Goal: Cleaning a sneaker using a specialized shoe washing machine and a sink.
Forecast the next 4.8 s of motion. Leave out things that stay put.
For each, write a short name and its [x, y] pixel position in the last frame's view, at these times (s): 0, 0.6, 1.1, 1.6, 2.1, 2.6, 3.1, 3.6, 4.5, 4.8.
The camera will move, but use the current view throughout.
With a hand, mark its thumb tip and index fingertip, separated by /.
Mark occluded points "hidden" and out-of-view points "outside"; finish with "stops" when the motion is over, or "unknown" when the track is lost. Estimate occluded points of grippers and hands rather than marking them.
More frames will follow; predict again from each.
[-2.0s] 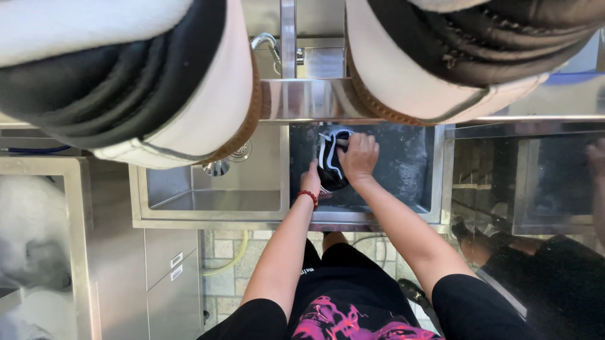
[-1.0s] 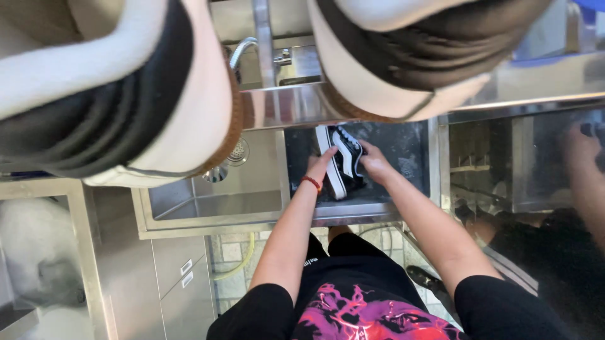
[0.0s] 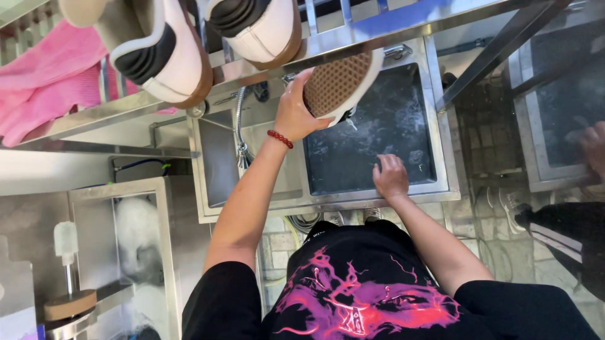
black and white sneaker: [340, 87] [319, 105] [256, 128] [288, 130] [285, 125] [331, 127] [339, 132] [341, 148] [356, 151] [355, 152]
left hand: [332, 116]/[312, 68] [306, 134]/[291, 86] [265, 148]/[233, 118] [277, 149]/[285, 133] [273, 141]/[285, 121] [325, 154]/[320, 132] [335, 154]/[327, 134] [336, 154]/[334, 141] [341, 149]/[339, 135] [334, 136]/[320, 130]
right hand: [376, 165]/[379, 156] [374, 167]/[377, 158] [373, 167]/[376, 158] [340, 144]/[344, 125] [313, 144]/[312, 131] [353, 152]/[357, 148] [361, 155]/[366, 147] [348, 165]/[350, 139] [365, 138]/[365, 136] [368, 142]/[363, 134]

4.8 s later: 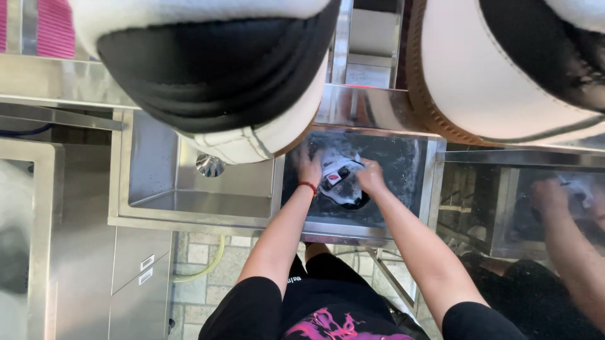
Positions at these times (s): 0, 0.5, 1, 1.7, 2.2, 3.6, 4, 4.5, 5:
black and white sneaker: [340, 176] [343, 179] [346, 182] [346, 175] [349, 177] [343, 168] [339, 168] [360, 144] [336, 165]
left hand: [322, 152]/[305, 138] [331, 142]/[315, 140] [318, 157]/[311, 163] [313, 150]/[312, 150] [314, 151]/[309, 155] [341, 191]/[324, 166] [337, 185]/[320, 154] [341, 180]/[332, 134] [310, 197]/[302, 148]
right hand: [359, 169]/[354, 159] [368, 178]/[367, 166] [365, 177]/[359, 178] [346, 166]/[344, 170] [345, 167]/[341, 169] [360, 148]/[365, 160] [356, 163]/[354, 163] [375, 189]/[380, 184] [368, 173]/[375, 164]

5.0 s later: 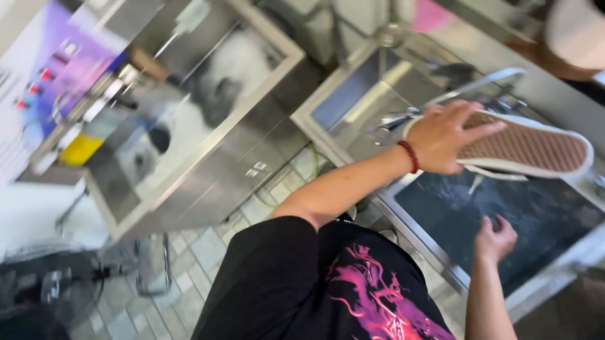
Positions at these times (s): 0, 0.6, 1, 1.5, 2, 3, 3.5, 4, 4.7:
black and white sneaker: [510, 146] [438, 141] [410, 139] [353, 120] [322, 110] [302, 118] [363, 139] [339, 135] [343, 130]
left hand: [463, 162]/[501, 117] [409, 159]/[445, 126] [394, 149]/[429, 127] [45, 103]/[39, 100] [36, 99]/[21, 101] [288, 132]/[295, 109] [333, 135]/[339, 129] [316, 140]/[316, 132] [322, 133]/[321, 127]
right hand: [485, 217]/[496, 216] [482, 175]/[511, 159] [419, 171]/[446, 134] [344, 140]/[359, 119] [315, 147]/[332, 132] [308, 148]/[320, 124] [397, 180]/[417, 164] [461, 209]/[468, 208] [461, 201]/[466, 201]

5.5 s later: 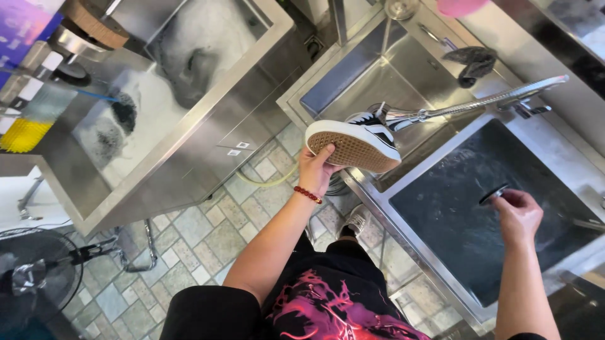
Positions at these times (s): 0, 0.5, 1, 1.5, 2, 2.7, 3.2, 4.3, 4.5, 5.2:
black and white sneaker: [354, 142] [353, 142] [353, 147] [349, 151] [332, 119] [272, 108] [278, 101] [293, 107] [313, 116] [314, 120]
round metal sink stopper: [493, 195] [563, 152] [531, 164] [488, 181] hidden hidden hidden hidden hidden hidden
left hand: [330, 146]/[329, 137] [330, 145]/[330, 137] [339, 151]/[335, 140] [340, 158]/[336, 142] [179, 133]/[179, 123] [175, 108]/[176, 101] [198, 118]/[197, 114] [181, 94]/[184, 94] [176, 94]/[178, 90] [178, 97]/[178, 91]
right hand: [493, 197]/[498, 195] [553, 155]/[569, 146] [513, 150]/[531, 140] [337, 168]/[384, 145] [323, 147]/[347, 134] [266, 128]/[274, 104] [270, 117]/[283, 99] [282, 123]/[305, 105] [301, 129]/[323, 116] [301, 139]/[328, 120]

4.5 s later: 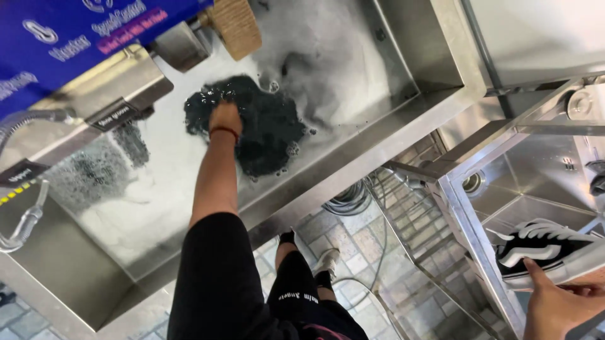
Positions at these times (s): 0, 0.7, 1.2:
black and white sneaker: [553, 257] [547, 257] [533, 260]
left hand: [231, 114]/[232, 107] [233, 120]/[232, 109] [243, 123]/[237, 103]
right hand: [527, 264]/[583, 271] [513, 267]/[598, 282] [511, 269]/[556, 271]

